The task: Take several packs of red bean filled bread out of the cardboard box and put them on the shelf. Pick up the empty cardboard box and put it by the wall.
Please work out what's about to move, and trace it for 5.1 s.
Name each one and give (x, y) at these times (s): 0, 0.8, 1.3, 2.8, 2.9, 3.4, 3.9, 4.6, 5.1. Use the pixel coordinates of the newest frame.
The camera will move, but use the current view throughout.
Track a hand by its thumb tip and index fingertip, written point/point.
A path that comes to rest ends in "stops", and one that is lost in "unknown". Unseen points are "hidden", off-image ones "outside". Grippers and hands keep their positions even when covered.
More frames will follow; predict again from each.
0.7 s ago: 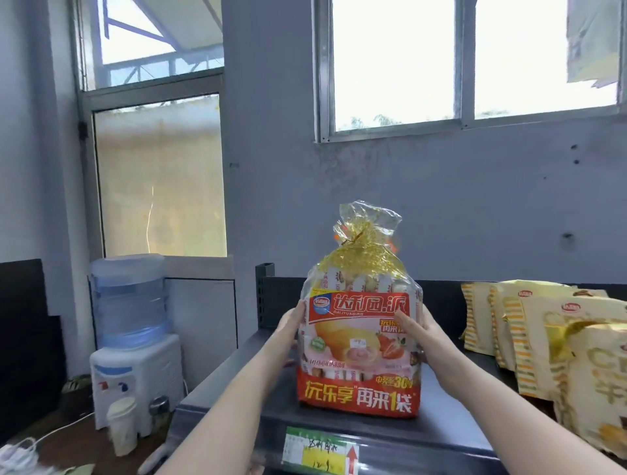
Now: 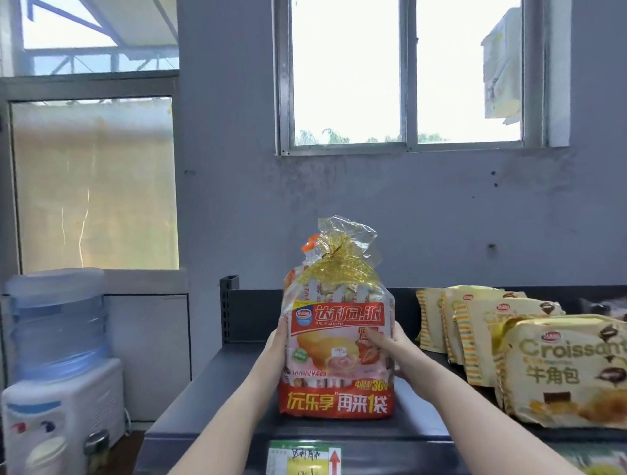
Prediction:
left hand: (291, 315)/(315, 326) (253, 318)/(240, 309) outside unknown
right hand: (362, 336)/(362, 314) (349, 317)/(369, 269) outside outside outside outside outside outside outside

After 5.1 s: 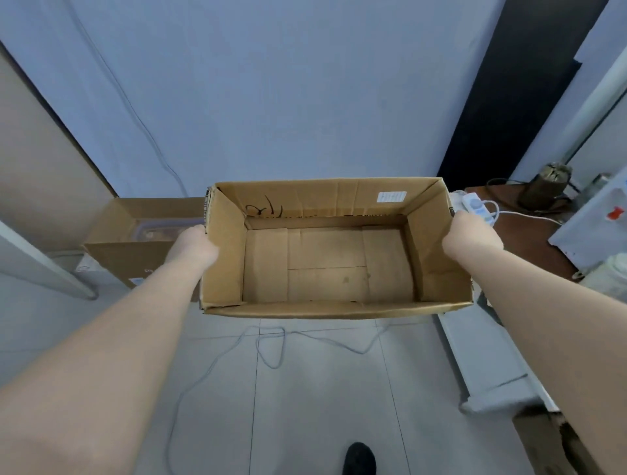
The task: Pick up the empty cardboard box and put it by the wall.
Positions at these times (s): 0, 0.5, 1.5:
empty open cardboard box: (331, 251) (305, 192) (301, 247)
left hand: (210, 245)/(208, 239) (232, 193)/(227, 193) (264, 250)/(263, 245)
right hand: (461, 238)/(456, 231) (381, 182)/(381, 180) (339, 245)/(341, 242)

